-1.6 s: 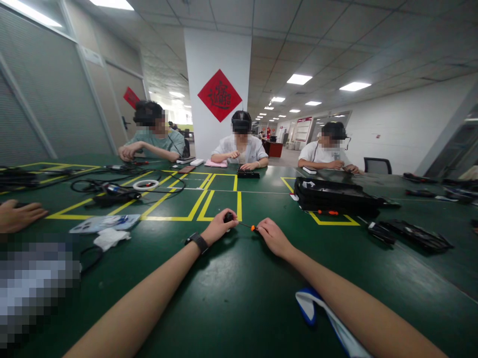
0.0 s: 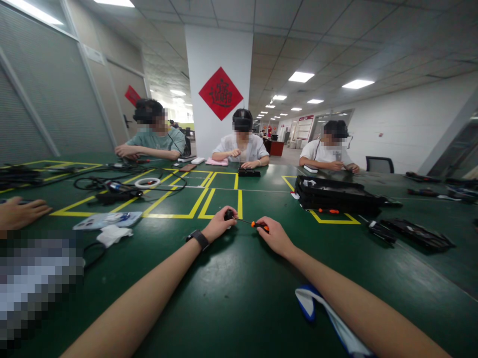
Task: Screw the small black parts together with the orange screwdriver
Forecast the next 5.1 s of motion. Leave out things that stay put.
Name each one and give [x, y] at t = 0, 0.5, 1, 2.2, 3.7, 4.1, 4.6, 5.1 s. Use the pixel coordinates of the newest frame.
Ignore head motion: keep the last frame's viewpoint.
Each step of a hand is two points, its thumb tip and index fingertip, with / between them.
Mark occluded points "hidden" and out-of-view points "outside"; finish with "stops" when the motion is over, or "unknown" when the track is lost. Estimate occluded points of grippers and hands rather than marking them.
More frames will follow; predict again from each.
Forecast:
left hand: [236, 222]/[237, 215] [235, 222]/[237, 215] [235, 220]/[236, 214] [236, 220]/[237, 214] [233, 220]/[236, 214] [235, 211]/[237, 214] stops

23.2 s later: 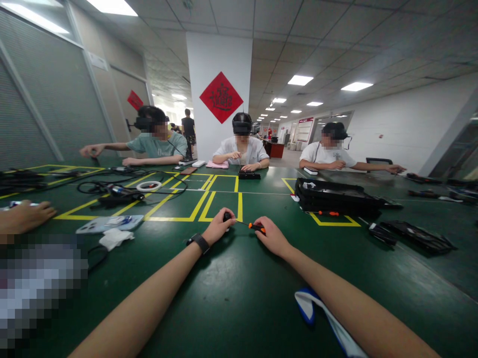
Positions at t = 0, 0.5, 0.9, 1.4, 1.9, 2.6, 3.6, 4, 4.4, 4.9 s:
left hand: [235, 220]/[234, 218] [234, 220]/[234, 217] [235, 221]/[235, 218] [236, 220]/[235, 218] [235, 220]/[234, 217] [235, 219]/[234, 217] [236, 219]/[234, 218] [237, 219]/[235, 218] [234, 215]/[234, 217] [231, 211]/[234, 217]

